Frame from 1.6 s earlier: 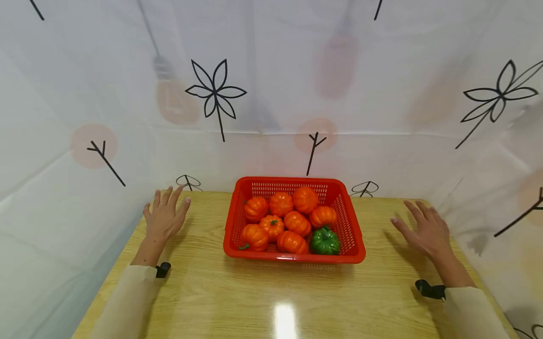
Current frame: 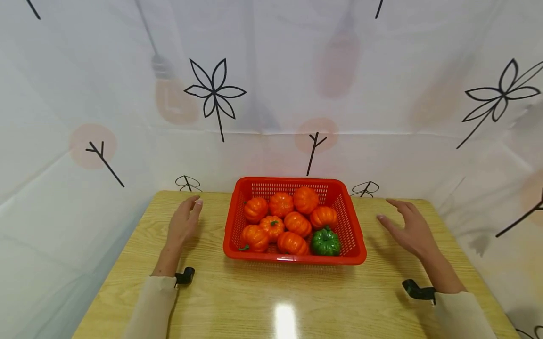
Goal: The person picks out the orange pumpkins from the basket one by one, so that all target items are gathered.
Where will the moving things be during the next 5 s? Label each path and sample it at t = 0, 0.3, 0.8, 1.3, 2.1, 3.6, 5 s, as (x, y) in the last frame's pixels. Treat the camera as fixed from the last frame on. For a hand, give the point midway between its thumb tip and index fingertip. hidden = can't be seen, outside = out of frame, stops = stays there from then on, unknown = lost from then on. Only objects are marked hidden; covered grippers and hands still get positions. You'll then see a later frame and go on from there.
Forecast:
small orange pumpkin: (324, 218) (324, 218) (324, 218) (324, 218) (324, 218) (321, 218) (335, 209)
left hand: (206, 199) (213, 201) (226, 202) (236, 202) (245, 206) stops
right hand: (392, 209) (383, 207) (366, 204) (355, 203) (334, 212) (331, 219) (345, 208)

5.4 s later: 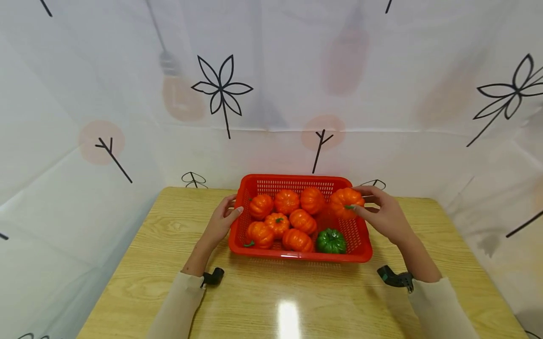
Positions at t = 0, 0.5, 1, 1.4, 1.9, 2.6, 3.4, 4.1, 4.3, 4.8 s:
small orange pumpkin: (347, 202) (360, 194) (370, 191) (377, 193) (373, 200) (369, 204) stops
right hand: (361, 199) (377, 192) (388, 191) (395, 193) (390, 199) (390, 202) (391, 203) (396, 193) (389, 191) (365, 188)

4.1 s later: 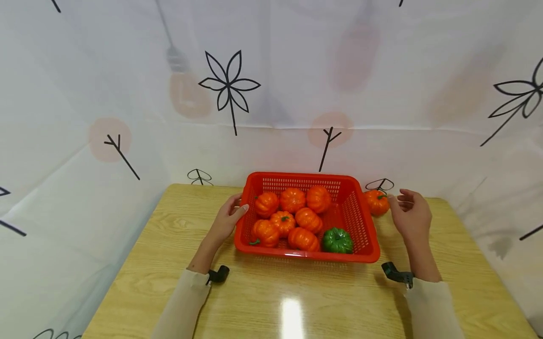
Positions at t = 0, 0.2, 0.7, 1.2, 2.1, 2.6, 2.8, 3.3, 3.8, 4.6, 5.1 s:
small orange pumpkin: (319, 199) (319, 199) (319, 199) (319, 199) (319, 199) (317, 199) (317, 199) (318, 200) (323, 199) (335, 192) (347, 189)
right hand: (405, 193) (398, 191) (373, 188) (347, 185) (322, 190) (321, 197) (322, 198) (323, 199) (327, 198) (340, 190) (355, 186)

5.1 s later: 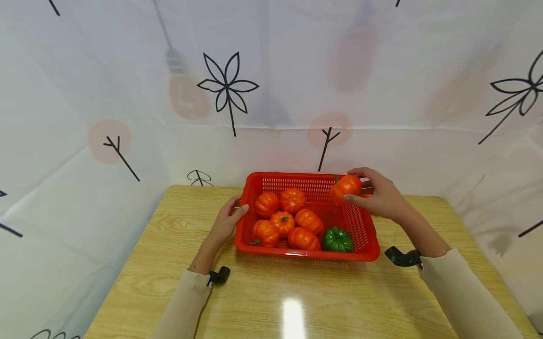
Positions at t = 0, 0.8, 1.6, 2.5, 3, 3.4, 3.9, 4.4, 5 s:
small orange pumpkin: (346, 188) (365, 187) (389, 188) (408, 192) (407, 196) (404, 201) stops
right hand: (355, 186) (377, 186) (404, 189) (420, 192) (421, 198) (419, 202) (418, 205) (422, 196) (397, 190)

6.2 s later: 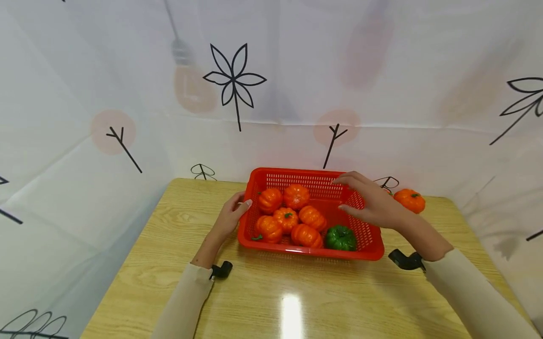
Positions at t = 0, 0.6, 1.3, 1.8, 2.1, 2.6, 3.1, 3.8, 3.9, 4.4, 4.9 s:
small orange pumpkin: (313, 218) (313, 218) (313, 218) (313, 217) (314, 217) (316, 213) (320, 209) (339, 205) (341, 203) (357, 196) (379, 192)
right hand: (345, 196) (322, 209) (315, 219) (317, 221) (319, 220) (322, 213) (328, 208) (348, 204) (351, 204) (369, 197) (395, 191)

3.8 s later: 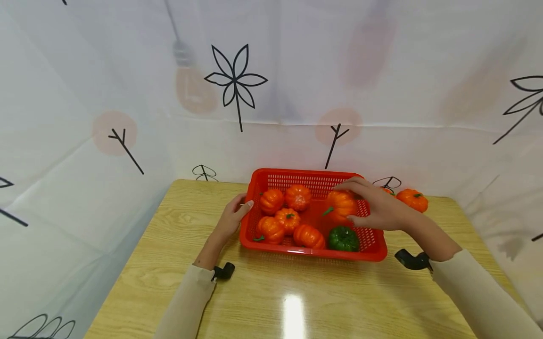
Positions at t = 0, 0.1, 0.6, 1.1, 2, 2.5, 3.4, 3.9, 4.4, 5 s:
small orange pumpkin: (341, 205) (343, 204) (359, 196) (381, 192) (417, 186) (430, 190) (451, 191) (452, 197) (449, 205) (446, 206)
right hand: (350, 205) (353, 204) (371, 197) (397, 192) (433, 185) (447, 189) (469, 191) (469, 197) (468, 204) (463, 209)

